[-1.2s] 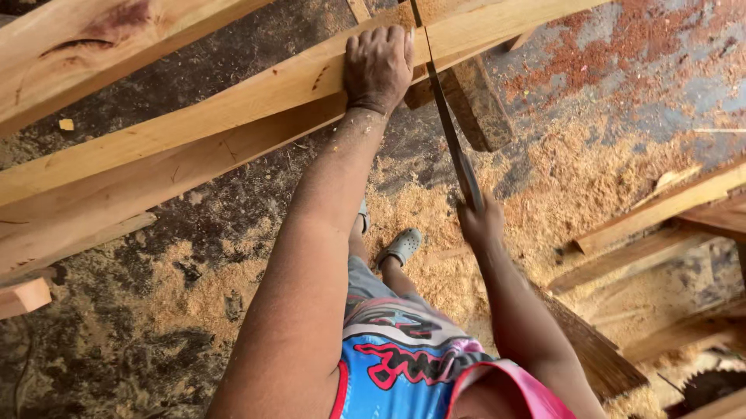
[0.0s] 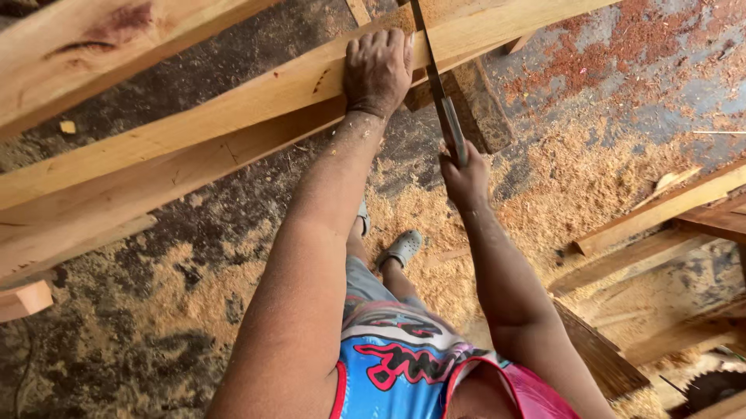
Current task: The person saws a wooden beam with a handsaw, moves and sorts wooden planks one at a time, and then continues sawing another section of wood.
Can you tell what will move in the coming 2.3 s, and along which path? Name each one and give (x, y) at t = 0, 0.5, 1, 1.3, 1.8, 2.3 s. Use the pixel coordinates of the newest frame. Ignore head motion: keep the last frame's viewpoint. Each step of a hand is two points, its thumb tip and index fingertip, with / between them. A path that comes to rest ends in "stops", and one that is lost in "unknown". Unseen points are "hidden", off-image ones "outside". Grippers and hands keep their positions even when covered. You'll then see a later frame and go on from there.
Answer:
handsaw with gray handle: (437, 87) (453, 136) (448, 137) (447, 142) (455, 185) (453, 186)
left hand: (407, 40)/(393, 40) (414, 44)/(400, 40) (406, 45)/(396, 45) (409, 67)/(393, 25) (397, 82)/(379, 26) (400, 81)/(381, 21)
right hand: (447, 169)/(451, 167) (465, 212)/(468, 207) (454, 214)/(461, 210) (450, 214)/(459, 211) (463, 252)/(469, 250) (463, 261)/(469, 256)

